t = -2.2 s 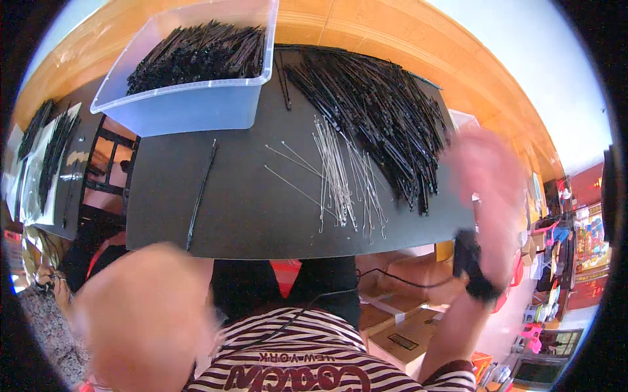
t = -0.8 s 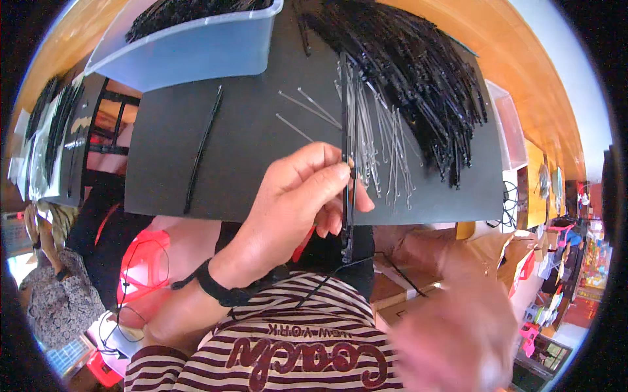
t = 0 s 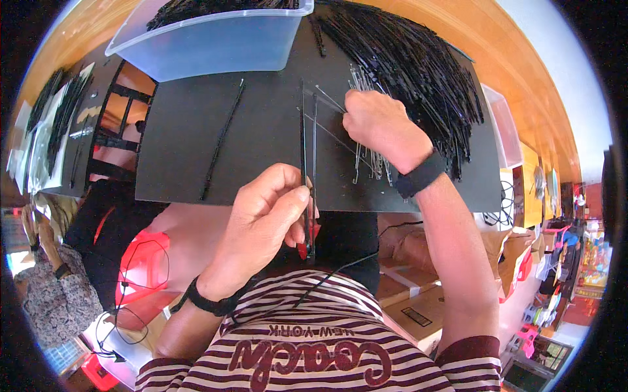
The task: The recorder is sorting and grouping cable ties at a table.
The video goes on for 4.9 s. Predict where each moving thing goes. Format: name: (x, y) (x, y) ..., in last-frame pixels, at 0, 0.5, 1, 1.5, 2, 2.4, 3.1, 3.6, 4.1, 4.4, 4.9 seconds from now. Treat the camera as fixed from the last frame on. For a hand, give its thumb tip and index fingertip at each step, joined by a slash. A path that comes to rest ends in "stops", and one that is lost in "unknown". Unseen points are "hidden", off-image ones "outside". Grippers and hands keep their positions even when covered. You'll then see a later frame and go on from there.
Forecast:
black hinged rib: (307, 176) (315, 176) (330, 167) (329, 166) (343, 169) (388, 179) (376, 168) (369, 162) (367, 149) (381, 138) (379, 131)
thin silver hooked wire: hidden (378, 91) (390, 110) (380, 99) (411, 114) (418, 103) (410, 107) (411, 113) (422, 124) (420, 129) (412, 141)
left hand: (301, 189)/(309, 195) (311, 188)/(314, 196) (326, 175)/(329, 183) (325, 175)/(328, 182) (340, 168)/(340, 177) (386, 173)/(389, 187) (373, 161)/(379, 168) (364, 156)/(370, 163) (364, 133)/(372, 141) (378, 128)/(387, 135) (377, 120)/(381, 130)
right hand: (352, 117)/(363, 114) (383, 97)/(386, 104) (396, 112)/(395, 115) (375, 99)/(381, 110) (409, 111)/(406, 125) (418, 103)/(409, 111) (404, 113)/(397, 117) (408, 116)/(403, 121) (426, 117)/(420, 125) (424, 125)/(418, 133) (414, 142)/(406, 152)

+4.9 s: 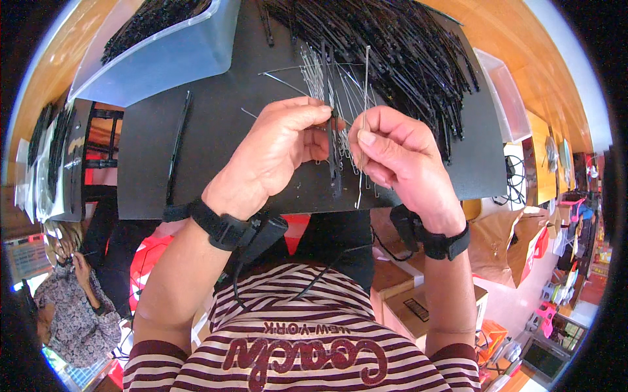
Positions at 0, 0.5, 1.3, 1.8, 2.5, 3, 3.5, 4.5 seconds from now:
black hinged rib: (331, 120) (335, 119) (341, 130) (328, 122) (318, 159) (295, 161) (292, 165) (305, 160)
thin silver hooked wire: (364, 127) (373, 123) (383, 141) (404, 119) (352, 152) (321, 162) (315, 170) (321, 141)
left hand: (326, 107)/(334, 117) (331, 112)/(335, 121) (337, 121)/(344, 128) (325, 128)/(322, 141) (314, 157)/(316, 170) (282, 161)/(295, 168) (274, 170)/(288, 176) (286, 197)/(293, 197)
right hand: (367, 129)/(360, 142) (368, 129)/(361, 133) (390, 135)/(380, 142) (402, 118)/(394, 127) (361, 143)/(354, 154) (328, 156)/(323, 167) (322, 157)/(318, 167) (317, 161)/(315, 170)

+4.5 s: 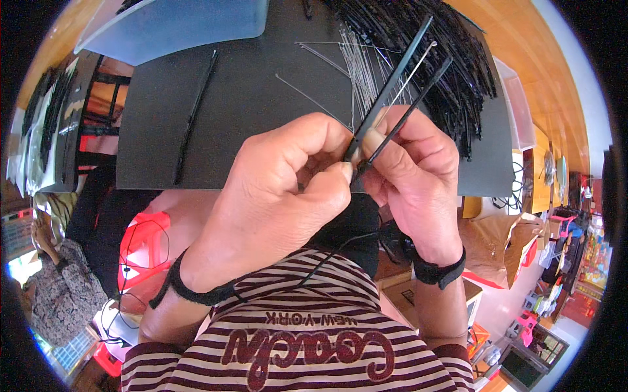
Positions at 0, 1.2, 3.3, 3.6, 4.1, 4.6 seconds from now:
black hinged rib: (363, 132) (325, 123) (300, 140) (301, 146) (307, 152) (297, 146)
thin silver hooked wire: (383, 116) (366, 114) (343, 130) (339, 133) stops
left hand: (339, 169)/(346, 170) (321, 156)/(318, 154) (301, 176)/(302, 171) (298, 176)/(298, 171) (300, 185)/(298, 179) (298, 174)/(301, 172)
right hand: (376, 135)/(371, 144) (347, 140)/(347, 151) (336, 143)/(326, 156) (333, 147)/(321, 157) (325, 153)/(327, 167) (342, 140)/(326, 153)

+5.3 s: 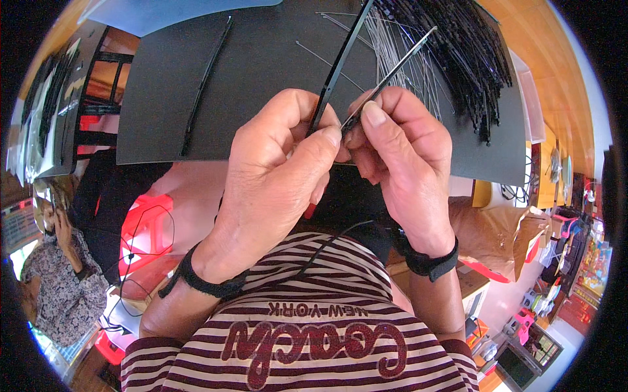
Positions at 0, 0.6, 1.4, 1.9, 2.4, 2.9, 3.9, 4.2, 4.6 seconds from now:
black hinged rib: (326, 103) (328, 102) (356, 110) (360, 110) (252, 73) (188, 79) (196, 76) stops
thin silver hooked wire: (373, 98) (379, 97) (404, 106) (404, 109) (257, 74) hidden hidden hidden hidden
black hinged rib: hidden hidden hidden hidden hidden hidden hidden (403, 54) (336, 89)
left hand: (336, 127)/(337, 128) (339, 132)/(337, 133) (356, 140)/(355, 144) (350, 146)/(355, 143) (227, 108)/(239, 80) (175, 104)/(182, 82) (329, 159)/(332, 137) (321, 123)/(328, 112) (354, 97)/(365, 118)
right hand: (375, 106)/(357, 118) (371, 108)/(365, 122) (397, 115)/(385, 136) (394, 118)/(386, 151) (536, 344)/(532, 347) (483, 324)/(486, 316) outside (399, 32)/(420, 54) (366, 178)/(385, 186)

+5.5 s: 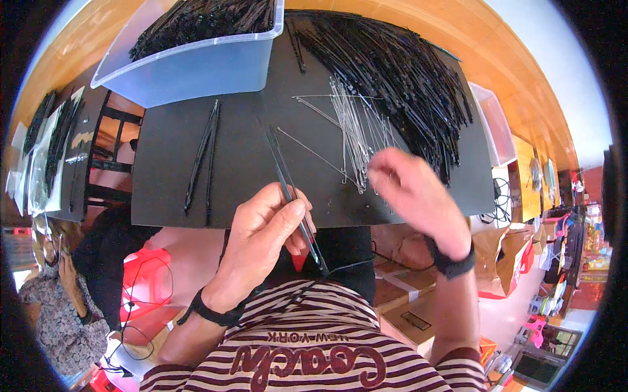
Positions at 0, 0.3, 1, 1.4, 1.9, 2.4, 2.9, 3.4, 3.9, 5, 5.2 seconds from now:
black hinged rib: (293, 201) (288, 201) (290, 195) (292, 187) (302, 183) (330, 177) (336, 182) (319, 195) (314, 192) (319, 188) (321, 188)
thin silver hooked wire: hidden hidden hidden (368, 138) (382, 151) (385, 151) (377, 174) (354, 193) (336, 195) (350, 180) (355, 173)
left hand: (301, 200)/(308, 208) (294, 207)/(299, 210) (296, 208)/(301, 214) (300, 200)/(302, 212) (306, 188)/(312, 199) (330, 181)/(337, 194) (336, 184)/(343, 192) (317, 185)/(324, 199) (311, 190)/(319, 204) (326, 210)/(327, 209) (333, 206)/(334, 205)
right hand: (371, 178)/(374, 177) (351, 136)/(364, 138) (369, 133)/(376, 133) (379, 148)/(383, 147) (392, 155)/(391, 159) (382, 185)/(388, 189) (367, 192)/(369, 197) (346, 213)/(354, 207) (337, 213)/(338, 200) (348, 182)/(349, 185) (354, 181)/(353, 183)

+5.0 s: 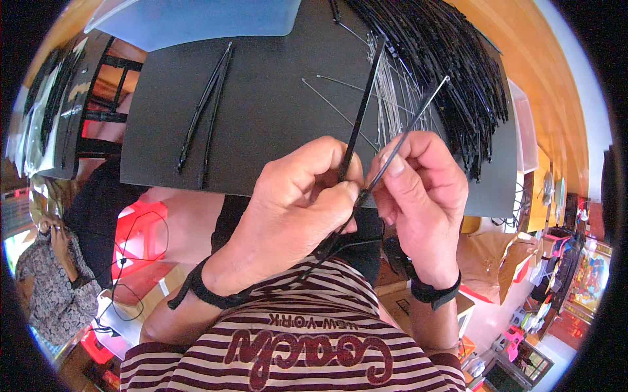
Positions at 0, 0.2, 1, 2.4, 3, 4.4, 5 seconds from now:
black hinged rib: (350, 162) (353, 161) (356, 166) (190, 104) (189, 112) stops
thin silver hooked wire: (391, 157) (397, 150) (414, 160) hidden hidden hidden hidden
black hinged rib: hidden hidden hidden hidden (458, 147) (318, 177) (311, 164)
left hand: (354, 190)/(356, 188) (363, 185)/(363, 185) (359, 199)/(358, 192) (200, 156)/(180, 119) (325, 178)/(329, 168) (315, 194)/(324, 203) (312, 173)/(318, 186)
right hand: (388, 160)/(388, 164) (395, 159)/(392, 161) (411, 159)/(401, 164) (420, 65)/(435, 56) (450, 157)/(442, 184) (409, 107)/(409, 99) (440, 122)/(439, 121)

